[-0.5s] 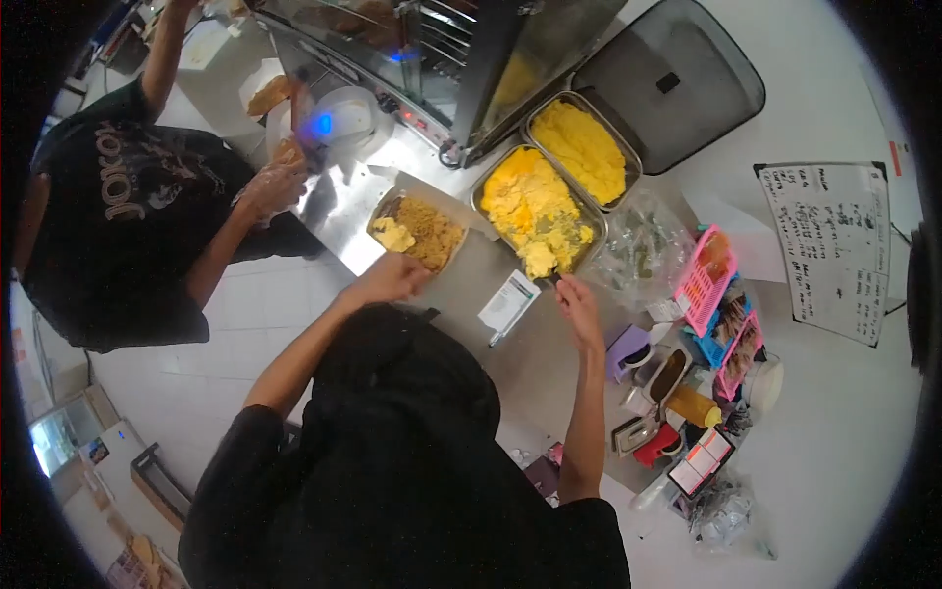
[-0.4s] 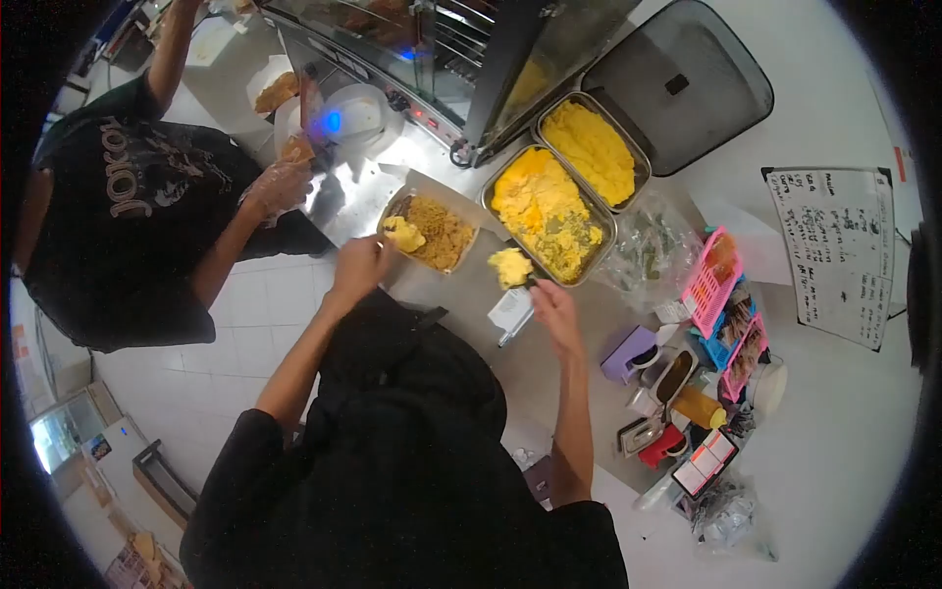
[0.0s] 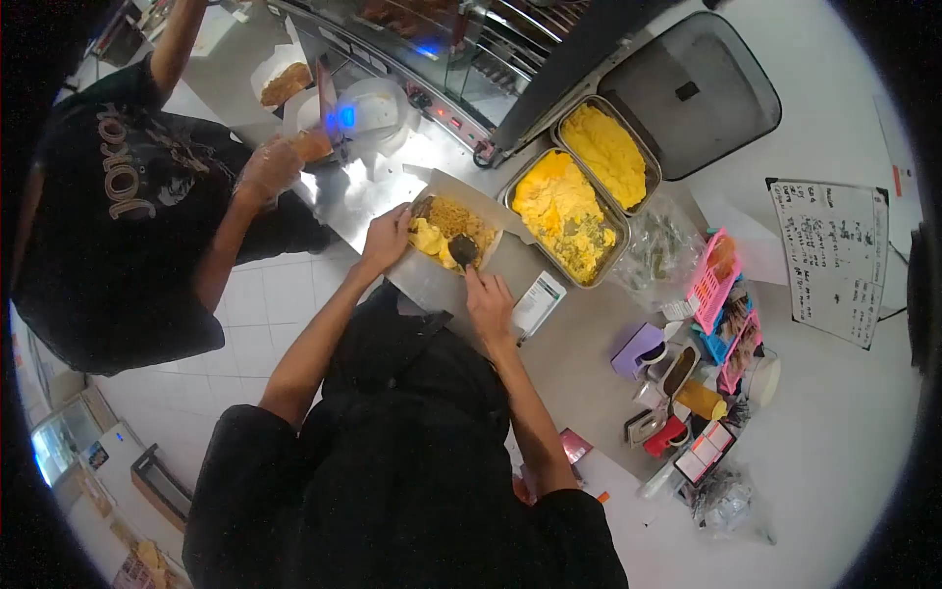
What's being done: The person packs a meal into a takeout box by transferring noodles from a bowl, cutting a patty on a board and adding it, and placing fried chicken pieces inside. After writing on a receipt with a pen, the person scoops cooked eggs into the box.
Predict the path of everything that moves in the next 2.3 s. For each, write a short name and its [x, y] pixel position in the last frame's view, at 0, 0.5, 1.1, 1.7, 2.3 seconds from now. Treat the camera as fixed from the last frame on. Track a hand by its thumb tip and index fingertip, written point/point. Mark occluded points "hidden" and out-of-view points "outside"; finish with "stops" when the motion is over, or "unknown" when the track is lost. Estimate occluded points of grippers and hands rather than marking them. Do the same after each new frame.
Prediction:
left hand: [408, 208]/[409, 201] [408, 202]/[411, 199] [417, 191]/[419, 188] stops

